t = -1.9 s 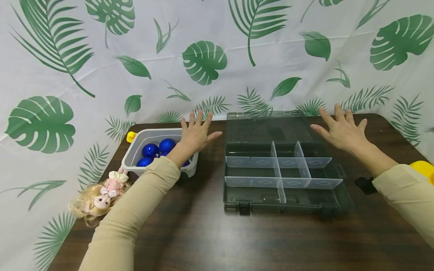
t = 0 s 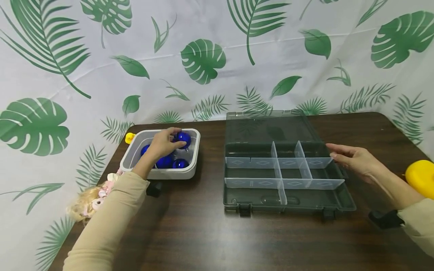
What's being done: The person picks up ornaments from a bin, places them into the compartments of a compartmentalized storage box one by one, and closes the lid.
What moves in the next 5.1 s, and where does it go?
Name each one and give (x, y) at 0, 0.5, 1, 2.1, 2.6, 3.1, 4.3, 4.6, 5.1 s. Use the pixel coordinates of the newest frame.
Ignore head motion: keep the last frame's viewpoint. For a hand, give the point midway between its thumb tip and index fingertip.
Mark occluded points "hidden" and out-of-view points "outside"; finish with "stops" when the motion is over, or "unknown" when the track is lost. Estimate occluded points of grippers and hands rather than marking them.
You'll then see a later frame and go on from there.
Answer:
shiny blue ball ornament: (182, 140) (231, 121) (297, 131) (314, 151) stops
shiny blue ball ornament: (180, 164) (180, 164) (180, 164) (180, 164) (180, 164) (180, 164) (191, 134) (230, 127) (290, 131)
left hand: (187, 136) (231, 118) (296, 129) (318, 150) (280, 136) (194, 144) (194, 131) (231, 122) (289, 127)

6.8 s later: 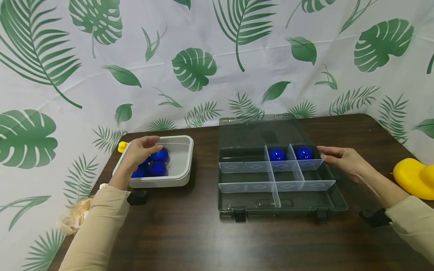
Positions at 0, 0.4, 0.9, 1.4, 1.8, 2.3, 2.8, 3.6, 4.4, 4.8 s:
matte blue ball ornament: (160, 155) (162, 155) (162, 151) (194, 134) (236, 139) (240, 153) (246, 158) stops
matte blue ball ornament: (157, 169) (157, 169) (157, 169) (157, 169) (157, 169) (157, 169) (157, 169) (169, 166) (215, 137) (283, 151)
left hand: (164, 142) (163, 150) (164, 146) (192, 130) (234, 136) (241, 152) (209, 147) (173, 161) (216, 132) (282, 145)

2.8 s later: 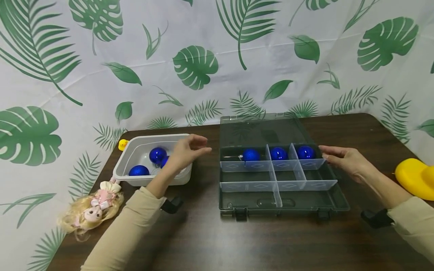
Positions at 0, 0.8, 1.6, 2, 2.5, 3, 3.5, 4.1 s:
matte blue ball ornament: (166, 161) (170, 165) (218, 136) (286, 150) (316, 168) (316, 174) stops
left hand: (210, 146) (174, 160) (217, 132) (284, 145) (312, 161) (295, 157) (216, 136) (164, 145)

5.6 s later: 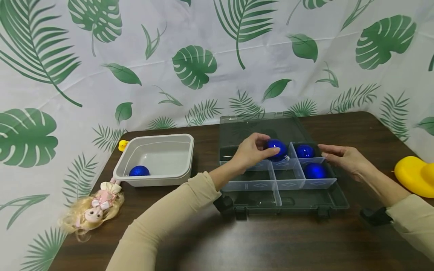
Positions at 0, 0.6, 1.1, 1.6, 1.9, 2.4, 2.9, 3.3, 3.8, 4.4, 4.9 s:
shiny blue ball ornament: (275, 150) (287, 166) (289, 173) stops
matte blue ball ornament: (139, 172) (139, 172) (139, 172) (139, 172) (139, 172) (139, 172) (146, 173) (147, 170) (170, 141) (251, 167) (244, 170)
left hand: (275, 145) (287, 165) (257, 154) (165, 150) (151, 154) (150, 160) (154, 166) (152, 161) (172, 133) (254, 159) (250, 168)

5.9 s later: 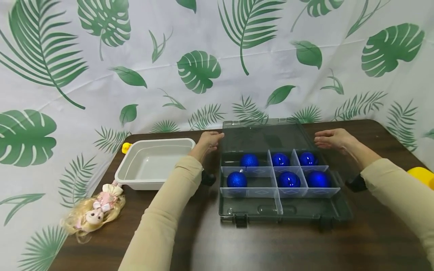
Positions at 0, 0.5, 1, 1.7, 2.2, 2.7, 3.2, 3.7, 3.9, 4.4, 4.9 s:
translucent gray compartment box with hinged lid: (279, 175) (278, 174) (278, 169) (273, 155) (272, 161) stops
left hand: (225, 134) (225, 138) (224, 131) (219, 122) (213, 133) (222, 160) (225, 165) stops
right hand: (318, 137) (313, 138) (315, 131) (322, 121) (327, 131) (322, 152) (320, 155) (289, 166) (260, 190) (244, 201) (243, 202)

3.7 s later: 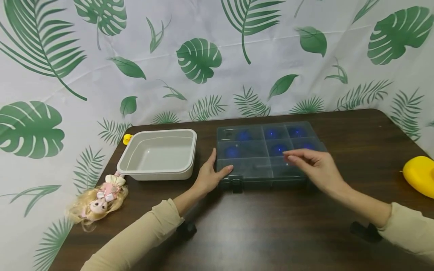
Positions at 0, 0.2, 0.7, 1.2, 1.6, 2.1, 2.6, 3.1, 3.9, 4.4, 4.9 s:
left hand: (225, 157) (225, 156) (225, 157) (225, 157) (225, 156) (225, 156) (224, 152) (287, 160) (310, 167) stops
right hand: (290, 157) (261, 181) (245, 191) (244, 192) (241, 188) (239, 185) (243, 186) (292, 195) (314, 188) (313, 189) (313, 182)

